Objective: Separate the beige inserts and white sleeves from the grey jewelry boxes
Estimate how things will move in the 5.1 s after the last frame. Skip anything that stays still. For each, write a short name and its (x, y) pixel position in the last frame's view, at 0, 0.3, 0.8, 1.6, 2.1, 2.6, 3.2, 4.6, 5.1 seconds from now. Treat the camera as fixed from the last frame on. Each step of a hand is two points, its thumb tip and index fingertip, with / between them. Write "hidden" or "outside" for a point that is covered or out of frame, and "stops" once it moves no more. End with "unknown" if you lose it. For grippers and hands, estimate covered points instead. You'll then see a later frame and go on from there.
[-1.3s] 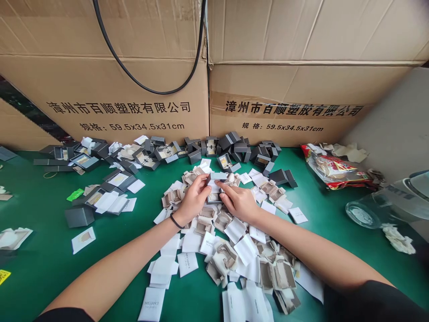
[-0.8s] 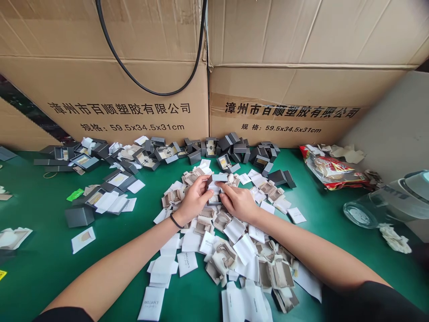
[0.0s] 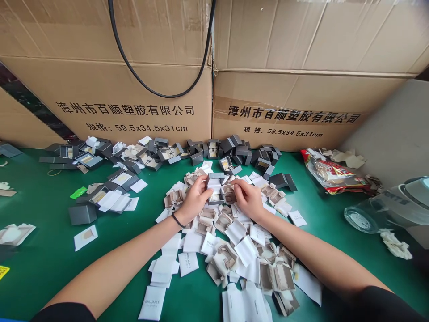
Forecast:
grey jewelry box: (216, 187) (214, 186) (207, 182) (207, 182) (207, 182) (206, 181) (212, 184) (223, 194) (224, 194)
small white sleeve: hidden hidden hidden hidden hidden (227, 219) (232, 184) (226, 187) (225, 188)
left hand: (215, 188)/(213, 178) (213, 187)/(210, 176) (208, 183)/(206, 172) (208, 182)/(207, 171) (209, 182)/(208, 173) (209, 183)/(208, 173) (210, 184)/(211, 173) (220, 192)/(223, 180) (220, 192)/(223, 181)
right hand: (238, 187)/(231, 186) (242, 177)/(234, 180) (223, 224)/(218, 215) (223, 215)/(223, 214) (223, 225)/(218, 213) (227, 224)/(226, 218) (235, 182)/(234, 177) (234, 189)/(230, 188) (233, 189)/(229, 189)

